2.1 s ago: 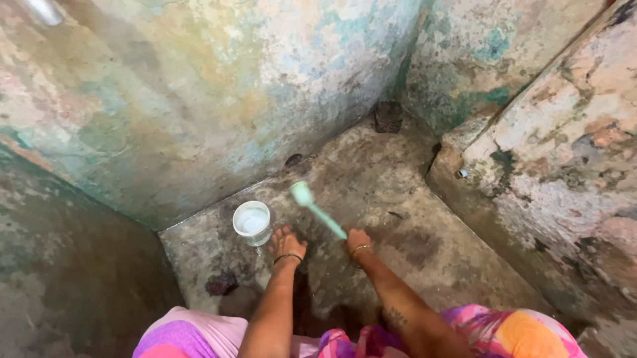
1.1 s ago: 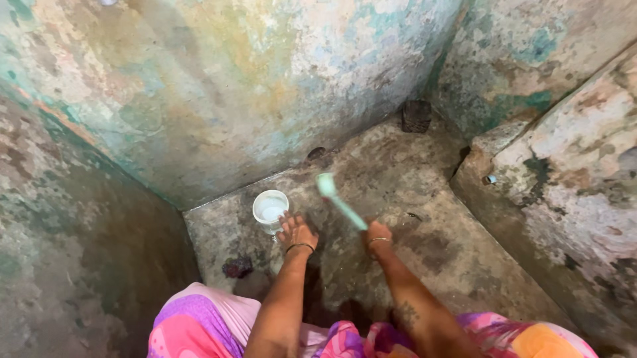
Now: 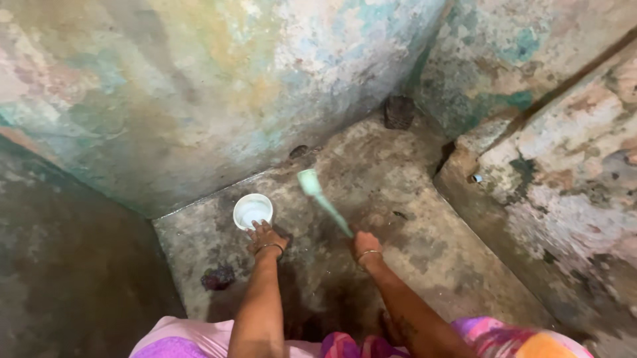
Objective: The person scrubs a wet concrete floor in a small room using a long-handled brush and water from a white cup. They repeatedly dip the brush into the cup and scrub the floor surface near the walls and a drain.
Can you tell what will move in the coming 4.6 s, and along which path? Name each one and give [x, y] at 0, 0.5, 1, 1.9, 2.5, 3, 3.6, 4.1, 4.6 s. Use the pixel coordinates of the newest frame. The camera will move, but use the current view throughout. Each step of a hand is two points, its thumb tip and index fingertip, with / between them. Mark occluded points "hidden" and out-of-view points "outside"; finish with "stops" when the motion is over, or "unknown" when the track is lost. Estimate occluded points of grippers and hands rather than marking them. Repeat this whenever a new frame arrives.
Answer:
mint green long-handled brush: [326, 205] [368, 195] [348, 198] [359, 196] [363, 191] [318, 202] [301, 209] [335, 196] [368, 191]
left hand: [289, 238]/[261, 219] [287, 236]/[263, 218] [286, 237]/[262, 218] [291, 239]/[264, 219] [292, 238]/[264, 217] [292, 240]/[265, 218] [292, 241]/[266, 219] [294, 240]/[271, 223] [297, 242]/[275, 218]
right hand: [351, 241]/[355, 239] [375, 231]/[379, 223] [365, 235]/[368, 223] [363, 234]/[366, 236] [371, 231]/[374, 221] [349, 233]/[350, 238] [342, 242]/[339, 238] [355, 236]/[355, 234] [373, 231]/[377, 220]

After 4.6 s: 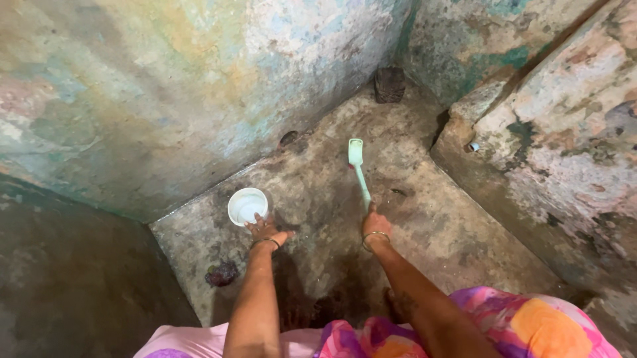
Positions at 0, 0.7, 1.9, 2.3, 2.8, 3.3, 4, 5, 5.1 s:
mint green long-handled brush: [360, 176] [356, 175] [319, 188] [335, 187] [368, 176] [310, 196] [311, 194] [367, 177] [359, 178]
left hand: [294, 234]/[270, 213] [295, 234]/[267, 214] [297, 234]/[273, 225] [294, 234]/[273, 229] [296, 234]/[275, 224] [294, 235]/[273, 215] stops
right hand: [369, 215]/[373, 204] [367, 216]/[370, 203] [351, 222]/[353, 222] [354, 215]/[357, 216] [373, 212]/[378, 208] [342, 227]/[344, 225] [342, 219]/[345, 217] [371, 214]/[374, 211] [367, 213]/[371, 213]

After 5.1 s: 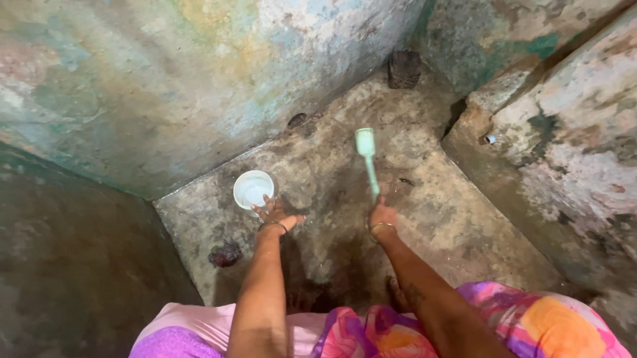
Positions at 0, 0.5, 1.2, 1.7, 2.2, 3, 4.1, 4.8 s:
mint green long-handled brush: [370, 166] [349, 171] [346, 169] [313, 184] [346, 172] [324, 178] [347, 170] [338, 174]
left hand: [304, 219]/[277, 198] [304, 221]/[280, 203] [304, 221]/[285, 205] stops
right hand: [377, 201]/[380, 202] [366, 203]/[368, 207] [362, 209]/[365, 207] [348, 215]/[350, 216] [362, 206]/[363, 213] [350, 210]/[350, 215] [364, 208]/[365, 209] [362, 210]/[362, 213]

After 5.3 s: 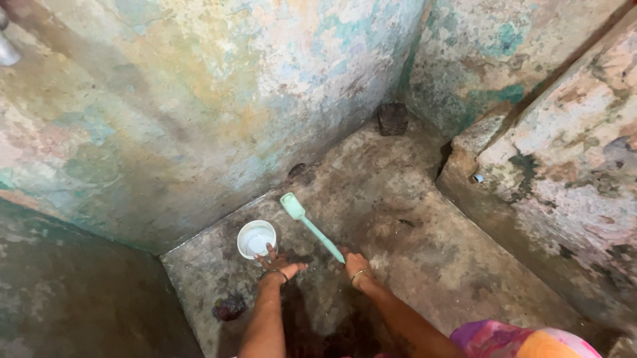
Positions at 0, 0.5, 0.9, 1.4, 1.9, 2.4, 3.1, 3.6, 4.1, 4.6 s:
mint green long-handled brush: [313, 229] [352, 211] [322, 222] [314, 225] [363, 204] [312, 224] [306, 228] [317, 224] [360, 208] [327, 219]
right hand: [347, 257]/[347, 256] [366, 245]/[367, 245] [354, 253]/[354, 255] [341, 256]/[341, 258] [369, 241]/[371, 241] [339, 252]/[344, 249] [339, 254]/[342, 254] [344, 256]/[344, 254] [370, 243]/[371, 244] [349, 253]/[358, 252]

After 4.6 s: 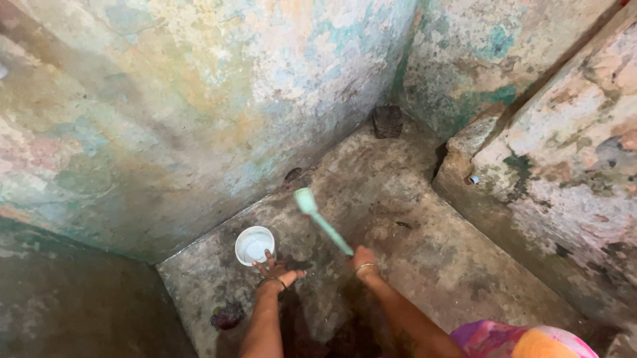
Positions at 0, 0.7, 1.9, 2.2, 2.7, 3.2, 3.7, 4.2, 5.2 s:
mint green long-handled brush: [323, 223] [310, 228] [331, 218] [310, 227] [329, 218] [357, 209] [301, 231] [326, 221] [299, 235]
right hand: [347, 257]/[355, 255] [342, 258]/[345, 254] [349, 242]/[352, 249] [340, 256]/[347, 252] [348, 243]/[350, 248] [371, 242]/[374, 234] [337, 255]/[336, 247] [350, 250]/[351, 245] [334, 261]/[331, 248]

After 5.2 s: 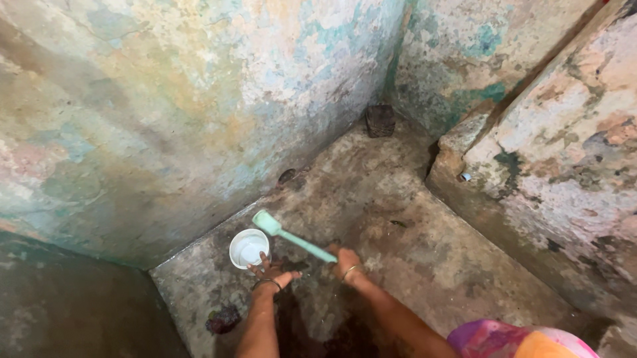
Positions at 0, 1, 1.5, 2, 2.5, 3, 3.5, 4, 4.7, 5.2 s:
mint green long-handled brush: [294, 239] [368, 206] [307, 229] [311, 227] [357, 206] [310, 229] [310, 228] [355, 209] [346, 213] [300, 232]
right hand: [330, 264]/[327, 252] [377, 241]/[379, 231] [337, 257]/[347, 252] [336, 258]/[341, 251] [368, 241]/[371, 232] [340, 256]/[350, 252] [341, 256]/[339, 246] [367, 244]/[369, 233] [359, 245]/[364, 236] [332, 260]/[337, 255]

